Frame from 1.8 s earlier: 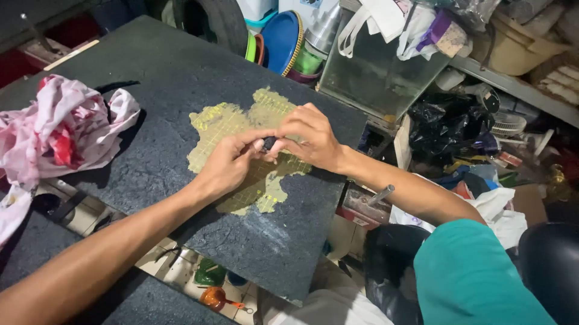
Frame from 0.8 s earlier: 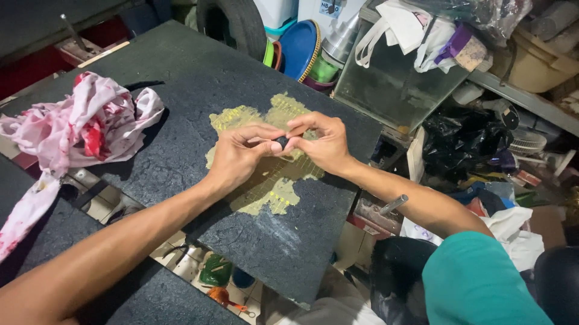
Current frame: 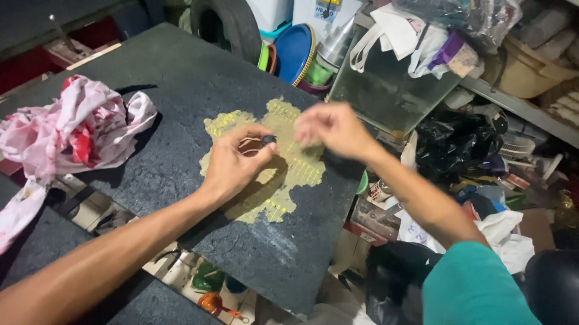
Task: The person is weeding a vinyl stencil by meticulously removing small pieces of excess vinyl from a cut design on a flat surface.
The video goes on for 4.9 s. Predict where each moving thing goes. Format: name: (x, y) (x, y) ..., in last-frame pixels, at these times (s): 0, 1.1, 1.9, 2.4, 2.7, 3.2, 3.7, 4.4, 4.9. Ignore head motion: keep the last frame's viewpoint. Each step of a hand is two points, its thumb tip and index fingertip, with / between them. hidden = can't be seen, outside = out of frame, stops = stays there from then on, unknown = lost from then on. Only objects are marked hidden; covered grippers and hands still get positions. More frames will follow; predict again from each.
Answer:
small black wad of peeled vinyl: (269, 140) (275, 146) (271, 147) (274, 143) (274, 146) (276, 147) (277, 150) stops
left hand: (277, 148)/(273, 133) (280, 159)/(281, 144) (274, 155)/(276, 135) (273, 148)/(283, 134) (273, 151)/(283, 136) (277, 155)/(286, 138) (277, 157)/(286, 142) (280, 164)/(287, 144) (281, 161)/(289, 142)
right hand: (303, 126)/(293, 122) (290, 88)/(283, 84) (325, 163)/(309, 140) (335, 165)/(319, 146) (332, 156)/(316, 142) (335, 154)/(318, 138) (336, 142)/(324, 133) (348, 123)/(350, 114) (354, 111)/(346, 113)

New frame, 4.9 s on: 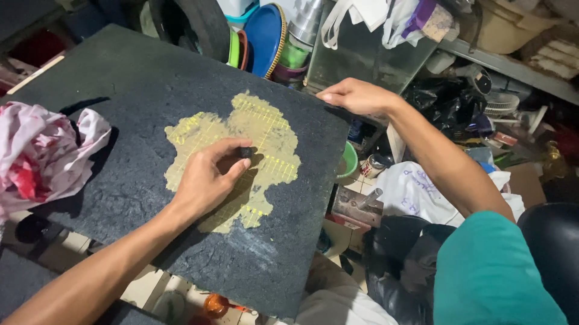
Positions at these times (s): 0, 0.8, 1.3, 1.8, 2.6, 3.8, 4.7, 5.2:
small black wad of peeled vinyl: (244, 152) (245, 153) (246, 153) (246, 153) (247, 152) (243, 145) (235, 145) (234, 145)
left hand: (248, 163)/(254, 141) (247, 163)/(254, 142) (247, 163)/(253, 143) (248, 165)/(255, 145) (247, 164)/(255, 142) (251, 162)/(248, 131) (243, 152)/(241, 131) (238, 151)/(241, 129)
right hand: (323, 96)/(317, 98) (339, 112)/(344, 108) (341, 105)/(343, 109) (341, 102)/(346, 111) (339, 108)/(345, 111) (291, 123)/(271, 138) (267, 154)/(244, 138) (261, 164)/(241, 139)

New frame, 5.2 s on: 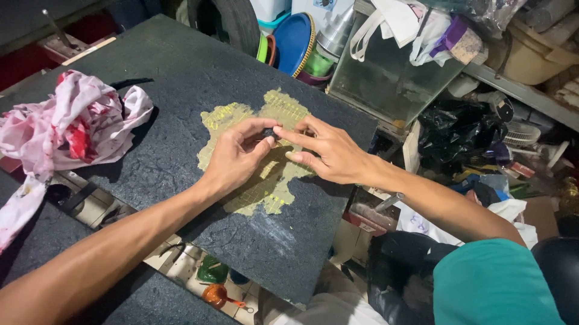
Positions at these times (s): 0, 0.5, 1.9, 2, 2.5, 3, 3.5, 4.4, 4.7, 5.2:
small black wad of peeled vinyl: (270, 134) (271, 134) hidden hidden (327, 137) (326, 138) (325, 138) (323, 128) stops
left hand: (273, 139)/(278, 119) (271, 141)/(283, 121) (294, 158)/(300, 151) (305, 150)/(312, 142) (330, 138)/(338, 129) (329, 143)/(334, 133) (326, 141)/(334, 130) (330, 135)/(332, 116) (329, 132)/(331, 109) (326, 130)/(328, 108)
right hand: (293, 155)/(276, 129) (299, 142)/(285, 120) (374, 155)/(369, 157) (381, 149)/(368, 152) (366, 155)/(365, 156) (363, 148)/(369, 154) (368, 137)/(362, 141) (346, 111)/(337, 124) (344, 114)/(336, 110) (340, 112)/(333, 122)

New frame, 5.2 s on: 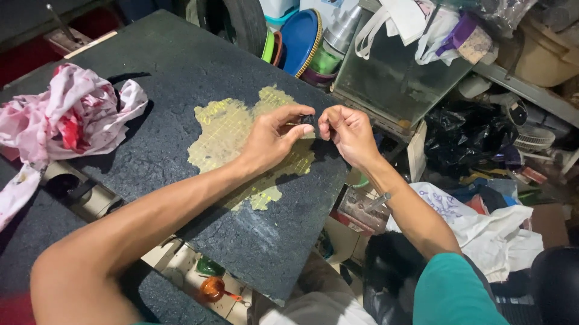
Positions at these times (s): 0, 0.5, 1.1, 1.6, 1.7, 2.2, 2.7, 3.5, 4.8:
left hand: (312, 126)/(315, 103) (316, 127)/(316, 104) (307, 120)/(314, 104) (304, 110)/(313, 103) (306, 115)/(312, 103) (313, 117)/(312, 109) (301, 118)/(310, 112) (298, 114)/(310, 107) (304, 128)/(321, 110)
right hand: (330, 108)/(322, 119) (310, 107)/(320, 94) (311, 110)/(314, 91) (356, 110)/(355, 105) (362, 128)/(360, 126) (354, 163)/(356, 154) (353, 157)/(355, 152) (360, 143)/(360, 133) (333, 149)/(314, 117)

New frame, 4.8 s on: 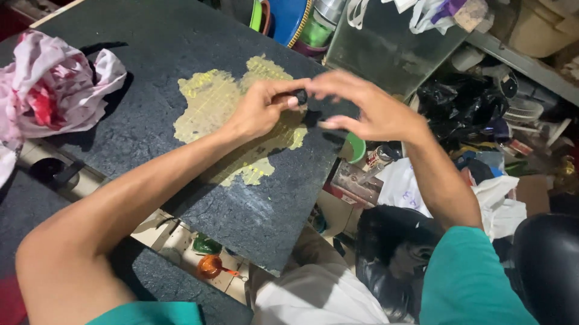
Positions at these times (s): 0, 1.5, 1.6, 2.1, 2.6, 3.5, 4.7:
small black wad of peeled vinyl: (299, 97) hidden hidden (254, 88) hidden hidden hidden
left hand: (293, 102)/(310, 83) (183, 114)/(190, 105) (185, 114)/(186, 106) (187, 113)/(178, 111) (175, 107)/(162, 106) (175, 102)/(161, 101) (142, 82)/(140, 85)
right hand: (324, 123)/(303, 89) (278, 92)/(271, 87) (270, 88)/(263, 88) (244, 95)/(240, 83) (240, 84)/(234, 79) (191, 94)/(176, 84) (170, 112)/(164, 110)

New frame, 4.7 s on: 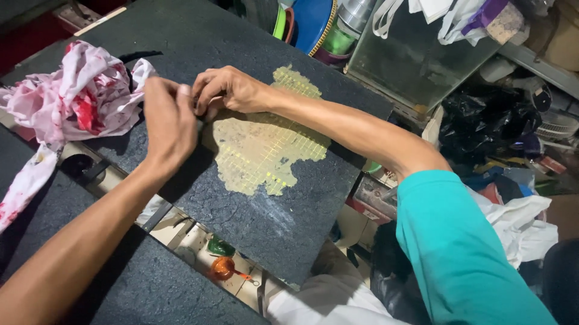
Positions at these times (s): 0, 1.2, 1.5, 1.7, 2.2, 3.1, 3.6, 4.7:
left hand: (181, 87)/(178, 90) (166, 89)/(169, 88) (201, 111)/(176, 78) (222, 109)/(181, 85) (203, 104)/(185, 89) (203, 106)/(195, 107) (209, 105)/(186, 112) (207, 103)/(202, 101)
right hand: (203, 116)/(198, 115) (196, 102)/(199, 112) (201, 97)/(202, 111) (197, 99)/(200, 113) (187, 97)/(196, 101) (206, 78)/(206, 83) (212, 71)/(206, 70) (208, 83)/(203, 79)

